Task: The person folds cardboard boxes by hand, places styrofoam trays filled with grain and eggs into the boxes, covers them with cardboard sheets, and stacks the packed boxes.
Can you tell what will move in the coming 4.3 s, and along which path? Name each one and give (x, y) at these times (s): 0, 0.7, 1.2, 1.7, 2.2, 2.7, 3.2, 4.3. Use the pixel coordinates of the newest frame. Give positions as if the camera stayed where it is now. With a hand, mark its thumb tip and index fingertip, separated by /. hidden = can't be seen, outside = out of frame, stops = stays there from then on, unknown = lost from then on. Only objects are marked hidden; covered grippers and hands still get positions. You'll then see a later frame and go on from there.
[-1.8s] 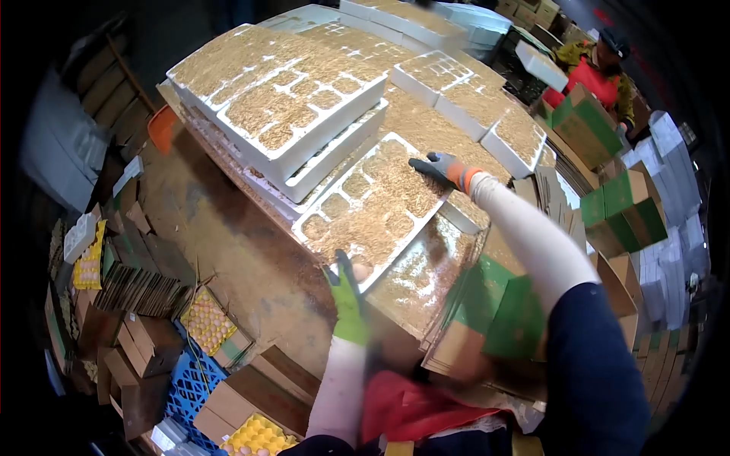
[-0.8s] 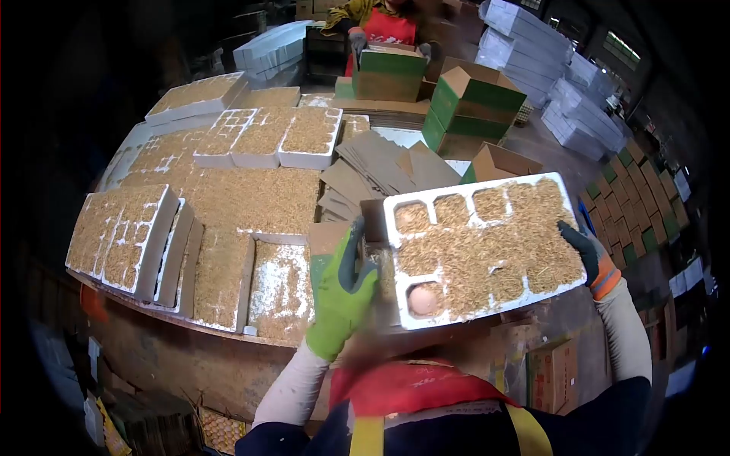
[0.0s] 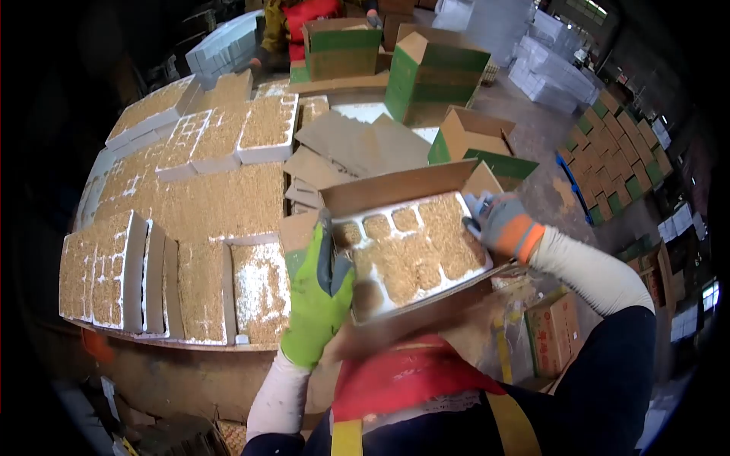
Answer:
plain cardboard sheet: hidden hidden hidden hidden hidden hidden (340, 161) (304, 181)
left hand: (335, 263)/(321, 215) (309, 279)/(300, 256) (274, 287)/(252, 267) (307, 346)/(304, 329) (291, 292)/(282, 278) (358, 306)/(369, 283) (344, 239)/(344, 224) (266, 167)/(263, 165)
right hand: (470, 228)/(473, 206) (393, 272)/(368, 249) (378, 290)/(354, 267) (387, 273)/(368, 250) (496, 240)/(485, 209) (444, 265)/(431, 262) (399, 230)/(391, 226) (550, 221)/(548, 215)

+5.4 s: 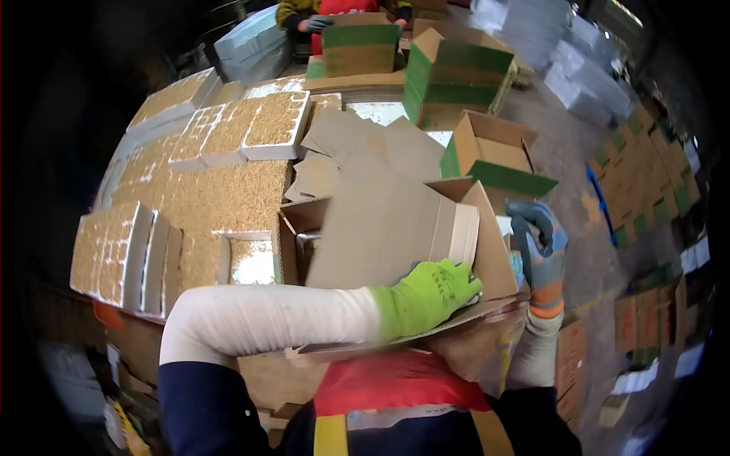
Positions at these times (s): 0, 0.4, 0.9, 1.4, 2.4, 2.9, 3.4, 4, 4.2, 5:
white foam tray of grain and eggs: (387, 270) (387, 270) (460, 258) (520, 100) hidden hidden hidden hidden hidden hidden
green and brown cardboard box: (399, 262) (399, 262) (387, 266) (460, 91) (519, 139) (517, 130) stops
plain cardboard sheet: (388, 234) (369, 261) (401, 262) (485, 89) (536, 131) (535, 122) stops
green and brown cardboard box: (345, 293) (345, 293) (345, 293) (345, 293) (345, 293) (367, 287) (369, 197) (394, 198) (397, 213) (372, 233)
left hand: (458, 305)/(464, 291) (311, 264)/(318, 230) (327, 287)/(310, 266) (393, 89)/(391, 90) (461, 150)/(465, 155) (313, 307)/(279, 295) (260, 242)/(258, 196) (381, 383)/(403, 346) (338, 291)/(342, 250) (301, 241)/(226, 218)
right hand: (513, 231)/(511, 218) (526, 229)/(521, 220) (471, 245)/(461, 238) (536, 122)/(522, 119) (557, 172)/(551, 169) (481, 283)/(492, 266) (434, 208)/(419, 181) (321, 169)/(324, 135) (344, 134)/(335, 87) (407, 163)/(399, 133)

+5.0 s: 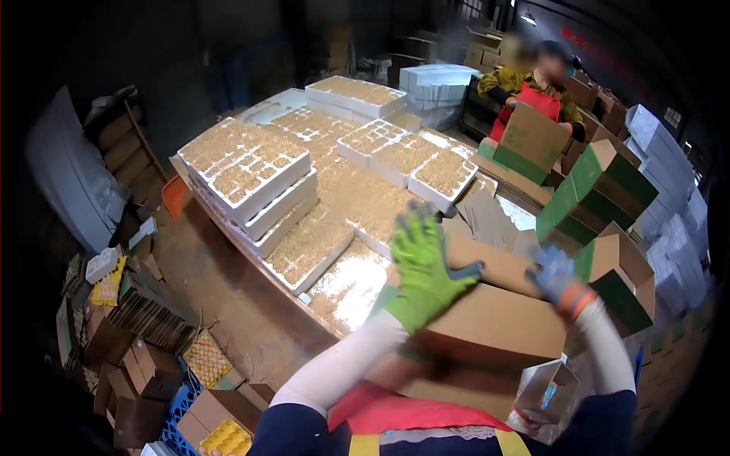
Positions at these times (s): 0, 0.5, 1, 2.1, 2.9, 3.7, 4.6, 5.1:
green and brown cardboard box: (479, 302) (510, 265) (489, 326) (490, 327) (470, 313) stops
white foam tray of grain and eggs: (382, 211) (382, 211) (382, 211) (387, 209) (453, 273) (504, 321) (469, 314) (446, 309)
left hand: (473, 271)/(436, 223) (468, 347)/(458, 273) (415, 310)/(432, 294) (365, 222)/(363, 222) (369, 222)/(380, 219) (447, 301)/(438, 290) (364, 267)/(359, 242) (232, 190)/(236, 196)
right hand: (543, 264)/(549, 241) (584, 340)/(555, 335) (551, 326)/(571, 296) (545, 318)/(560, 287) (575, 301)/(571, 285) (546, 314)/(556, 301) (461, 349)/(461, 316) (459, 343)/(457, 317)

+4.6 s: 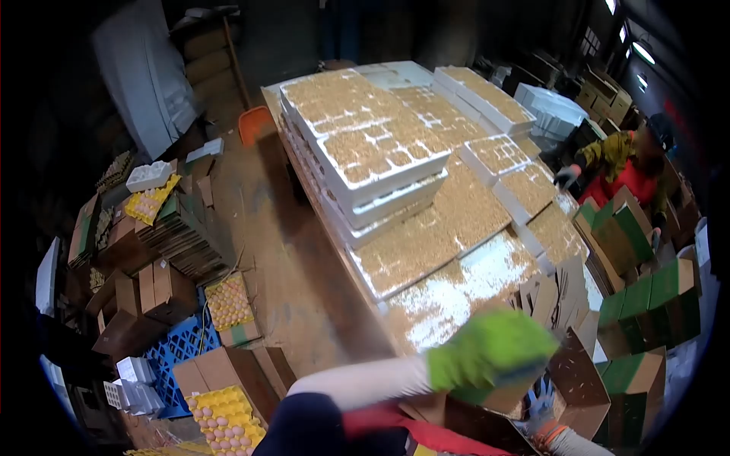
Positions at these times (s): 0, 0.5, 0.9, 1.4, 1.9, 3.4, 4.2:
white foam tray of grain and eggs: (570, 414) (556, 405) (556, 405) (556, 405) hidden hidden hidden
white foam tray of grain and eggs: (382, 150) (384, 154) (376, 188) (547, 336) (547, 405) (527, 407) (527, 407)
plain cardboard sheet: hidden hidden hidden hidden hidden (538, 269) (631, 397)
left hand: (521, 352)/(533, 329) (350, 162)/(350, 169) (326, 216)/(340, 208) (501, 299)/(508, 286) (565, 389)/(552, 394) (536, 227)/(534, 230) (610, 392)/(623, 396)
right hand: (513, 415)/(528, 386) (510, 407)/(520, 382) (543, 419)/(557, 387) (629, 428)/(636, 415) (611, 448)/(625, 434) outside (594, 453)/(603, 444)

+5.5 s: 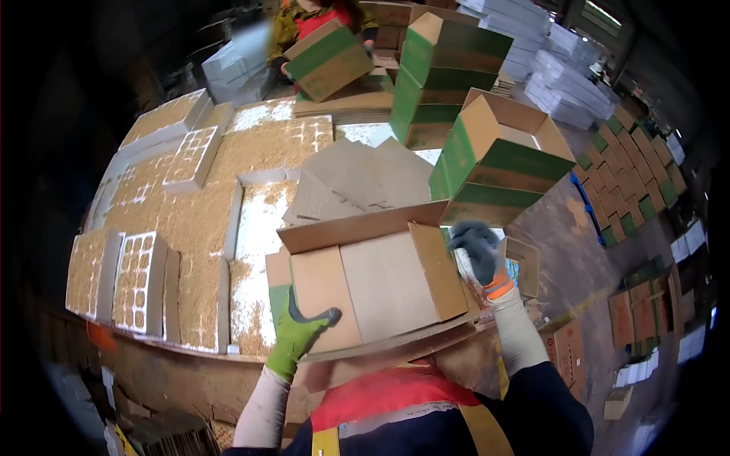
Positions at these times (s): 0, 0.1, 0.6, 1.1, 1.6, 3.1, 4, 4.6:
green and brown cardboard box: (374, 285) (374, 284) (450, 69) (505, 114) (509, 107) stops
plain cardboard sheet: (388, 285) (382, 284) (440, 44) (517, 89) (520, 82) hidden hidden hidden
green and brown cardboard box: (279, 285) (279, 285) (279, 285) (279, 285) (279, 285) (286, 297) (277, 256) (238, 266)
left hand: (336, 310)/(310, 287) (328, 313)/(310, 289) (374, 110)/(378, 105) (448, 108)/(445, 104) (458, 100)/(454, 95) (240, 376)/(222, 339) (190, 307)/(169, 276) (227, 282)/(211, 243)
right hand: (458, 250)/(448, 244) (464, 257)/(460, 251) (537, 89)/(525, 80) (569, 149)/(554, 143) (564, 160)/(560, 151) (422, 298)/(432, 271) (238, 204)/(240, 173) (289, 267)/(271, 232)

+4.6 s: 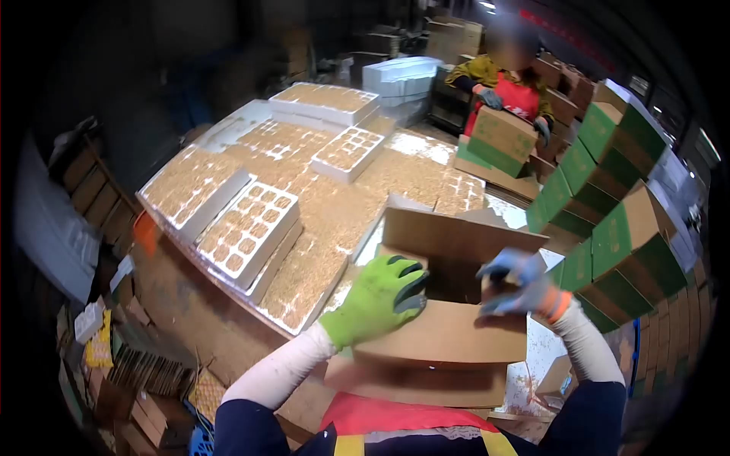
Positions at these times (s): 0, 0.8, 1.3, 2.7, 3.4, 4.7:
green and brown cardboard box: (451, 291) (447, 300) (365, 315) hidden (400, 329) (400, 329)
white foam tray of grain and eggs: (248, 228) (248, 228) (248, 228) (406, 325) (387, 330) (334, 332)
white foam tray of grain and eggs: (274, 262) (274, 262) (274, 262) (274, 262) (274, 262) (347, 245)
left hand: (418, 297)/(429, 259) (309, 287)/(332, 265) (352, 293)/(341, 295) (335, 304)/(329, 272) (352, 307)/(341, 279) (260, 271)/(259, 245)
right hand: (489, 309)/(487, 277) (492, 372)/(499, 346) (296, 194)/(302, 178) (484, 334)/(487, 324) (432, 341)/(437, 313) (435, 200)/(438, 196)

